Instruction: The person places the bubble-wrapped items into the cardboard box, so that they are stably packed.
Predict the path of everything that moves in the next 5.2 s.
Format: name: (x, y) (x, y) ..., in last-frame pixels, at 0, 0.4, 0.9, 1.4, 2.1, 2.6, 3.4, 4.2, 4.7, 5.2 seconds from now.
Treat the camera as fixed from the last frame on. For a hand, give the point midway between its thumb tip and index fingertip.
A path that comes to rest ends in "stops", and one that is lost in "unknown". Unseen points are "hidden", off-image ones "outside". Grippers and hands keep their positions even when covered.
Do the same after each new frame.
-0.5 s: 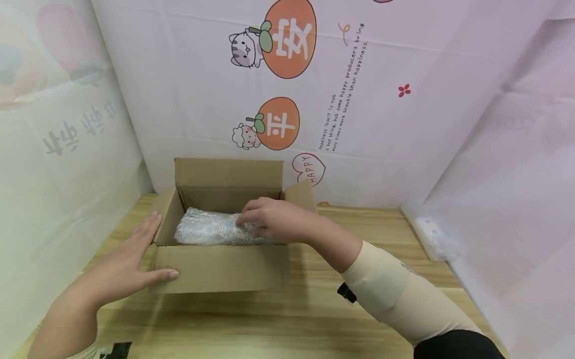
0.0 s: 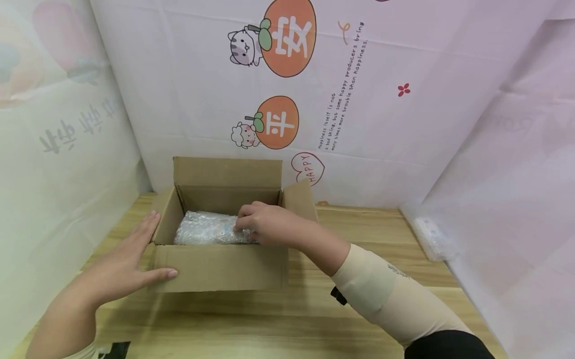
crumpled bubble-wrapped item: (222, 229) (225, 230) (226, 226) (233, 217) stops
white bubble-wrapped roll: (429, 233) (429, 233) (429, 233) (429, 233) (429, 233) (429, 233) (429, 233) (422, 230) (410, 223) (395, 211)
right hand: (247, 237) (248, 236) (249, 228) (277, 198) (362, 172) (395, 195) (429, 228) (433, 237) (424, 230) (411, 221)

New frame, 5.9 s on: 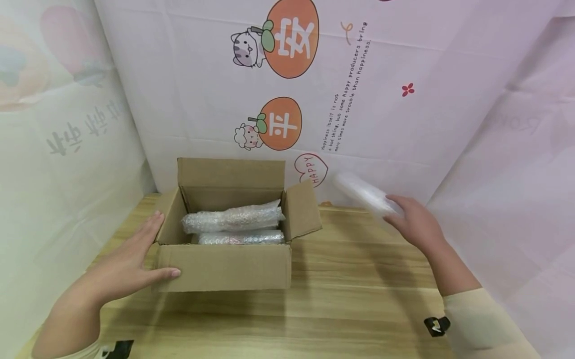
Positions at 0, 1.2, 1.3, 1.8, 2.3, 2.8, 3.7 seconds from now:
white bubble-wrapped roll: (367, 196) (288, 183) (278, 185) (235, 218) (231, 219) (227, 223) (227, 225)
right hand: (391, 206) (322, 193) (314, 196) (276, 219) (266, 225) (257, 222) (251, 216)

